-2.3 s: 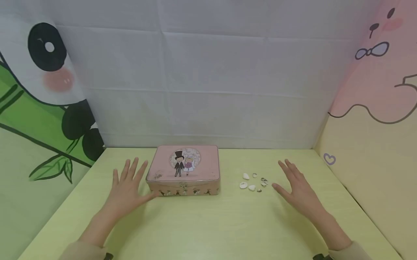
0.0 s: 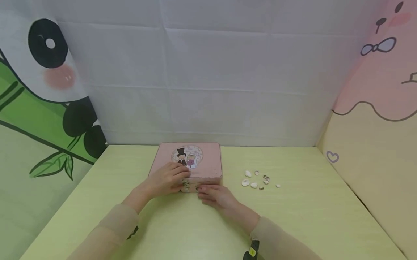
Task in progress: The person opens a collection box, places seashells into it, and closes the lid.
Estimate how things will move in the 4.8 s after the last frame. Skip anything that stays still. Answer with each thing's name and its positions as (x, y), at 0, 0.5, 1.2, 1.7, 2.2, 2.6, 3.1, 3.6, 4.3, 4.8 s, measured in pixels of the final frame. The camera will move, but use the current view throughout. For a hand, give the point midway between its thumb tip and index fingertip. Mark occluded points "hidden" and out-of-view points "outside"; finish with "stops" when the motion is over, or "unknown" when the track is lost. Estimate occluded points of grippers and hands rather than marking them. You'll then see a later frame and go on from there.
left hand: (182, 180) (176, 176) (175, 176) (175, 176) (173, 177) stops
right hand: (195, 187) (186, 188) (181, 187) (180, 186) (180, 187) (180, 188) (181, 189) (200, 189) (213, 172) (209, 169)

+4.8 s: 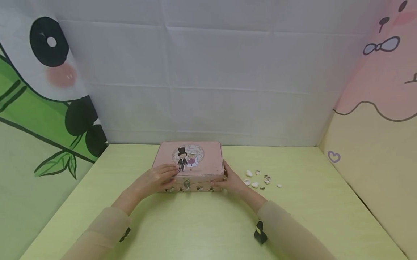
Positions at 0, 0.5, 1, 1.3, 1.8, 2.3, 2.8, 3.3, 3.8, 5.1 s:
left hand: (171, 177) (172, 175) (172, 173) (172, 173) (171, 168) (169, 157) (158, 142) (147, 131) (147, 128) (153, 132)

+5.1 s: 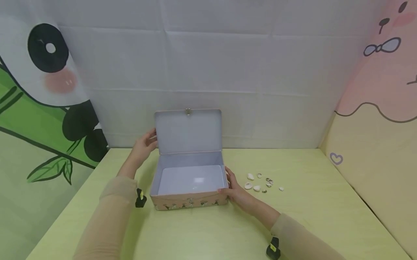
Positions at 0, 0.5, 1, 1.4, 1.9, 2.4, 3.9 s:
left hand: (152, 135) (153, 140) (152, 145) (151, 142) (151, 138) stops

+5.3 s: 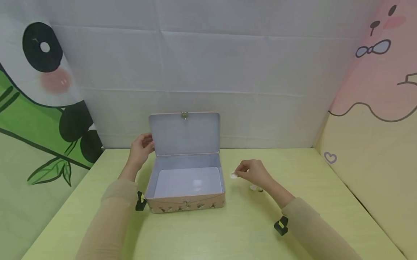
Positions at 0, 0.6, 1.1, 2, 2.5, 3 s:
round white seashell: (234, 176) (220, 172) (210, 175) (209, 181) (212, 177) (212, 177)
right hand: (230, 173) (217, 170) (206, 173) (203, 174) (202, 171) (208, 168)

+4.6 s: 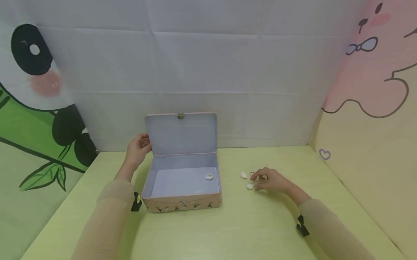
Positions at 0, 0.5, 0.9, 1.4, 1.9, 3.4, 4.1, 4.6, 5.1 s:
white fan-shaped seashell: (250, 186) (248, 186) (248, 185) (243, 180) (236, 174) (204, 173) (202, 180) stops
right hand: (246, 183) (242, 187) (241, 186) (237, 180) (228, 175) (197, 174) (197, 174) (198, 170) (207, 166)

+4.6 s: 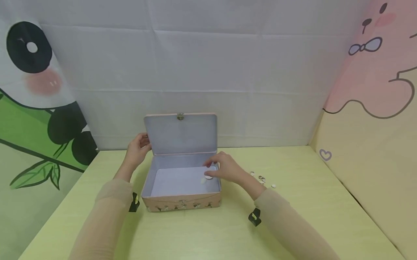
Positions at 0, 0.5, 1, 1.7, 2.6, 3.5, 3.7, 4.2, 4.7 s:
white teardrop-shaped seashell: (243, 175) (243, 175) (243, 175) (243, 175) (243, 174) (243, 175) (243, 175) (243, 172) (238, 165)
right hand: (199, 170) (208, 166) (223, 165) (243, 168) (240, 172) (237, 175) (237, 175) (236, 173) (231, 166)

